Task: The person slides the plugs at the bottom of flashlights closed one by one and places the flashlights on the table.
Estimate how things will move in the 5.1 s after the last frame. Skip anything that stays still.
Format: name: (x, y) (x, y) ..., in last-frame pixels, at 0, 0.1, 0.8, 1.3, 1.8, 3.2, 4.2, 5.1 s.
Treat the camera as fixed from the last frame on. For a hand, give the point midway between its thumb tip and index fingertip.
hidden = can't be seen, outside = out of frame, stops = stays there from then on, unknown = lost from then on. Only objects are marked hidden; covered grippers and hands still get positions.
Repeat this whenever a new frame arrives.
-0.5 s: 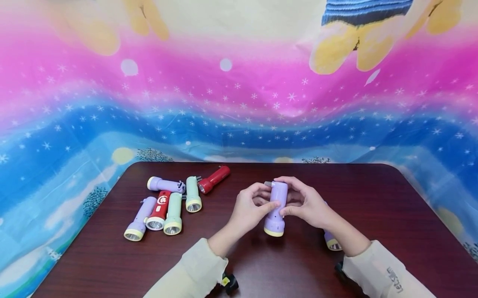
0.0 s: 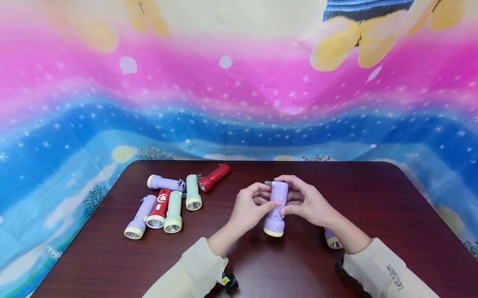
purple flashlight with yellow rim: (277, 209) (277, 209) (278, 208) (279, 208) (279, 207) (281, 204) (286, 205) (293, 210)
left hand: (280, 197) (280, 197) (282, 196) (282, 196) (282, 196) (284, 201) (290, 202) (294, 202)
right hand: (280, 197) (280, 197) (283, 196) (285, 196) (286, 195) (287, 192) (294, 189) (326, 201)

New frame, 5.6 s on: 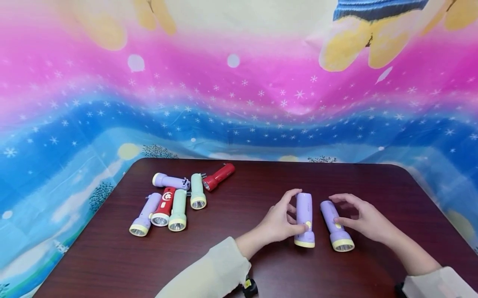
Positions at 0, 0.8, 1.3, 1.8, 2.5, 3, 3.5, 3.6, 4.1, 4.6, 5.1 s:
purple flashlight with yellow rim: (304, 219) (315, 222) (316, 223) (317, 224) (313, 225) (316, 226) stops
left hand: (308, 210) (316, 213) (319, 213) (320, 214) (315, 214) (316, 216) (318, 216) (317, 216) (316, 214) (294, 203) (259, 187)
right hand: (335, 210) (333, 213) (333, 215) (333, 215) (333, 214) (334, 216) (334, 216) (333, 216) (331, 215) (325, 220) (323, 221)

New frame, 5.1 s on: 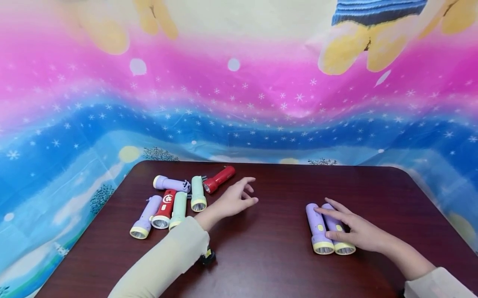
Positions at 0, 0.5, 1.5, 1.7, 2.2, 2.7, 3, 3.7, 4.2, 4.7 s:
plain red flashlight: (220, 179) (220, 179) (222, 176) (222, 177) (222, 177) (223, 179) (223, 178) (228, 176) (233, 177) (236, 181)
left hand: (259, 189) (236, 173) (227, 172) (227, 173) (227, 175) (227, 176) (228, 175) (234, 172) (238, 175) (241, 179)

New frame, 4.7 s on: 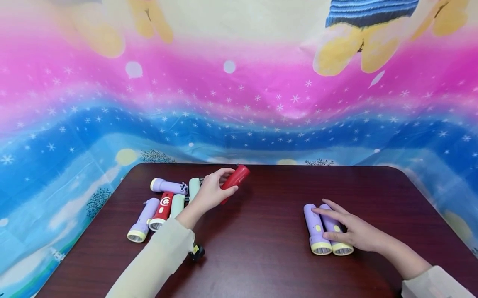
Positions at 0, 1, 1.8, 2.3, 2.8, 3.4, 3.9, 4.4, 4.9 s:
plain red flashlight: (233, 182) (247, 189) (253, 193) (261, 201) (267, 204) (270, 206) (273, 208) (275, 210) (274, 212)
left hand: (238, 180) (253, 189) (259, 192) (267, 198) (273, 199) (275, 201) (279, 203) (280, 205) (276, 208)

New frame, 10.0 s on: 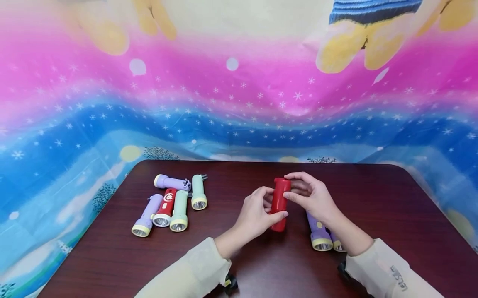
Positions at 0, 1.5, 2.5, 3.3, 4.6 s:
plain red flashlight: (280, 204) (282, 210) (295, 222) (299, 224) (300, 224)
left hand: (284, 204) (285, 207) (297, 216) (301, 217) (294, 217)
right hand: (288, 186) (317, 215) (316, 221) unknown

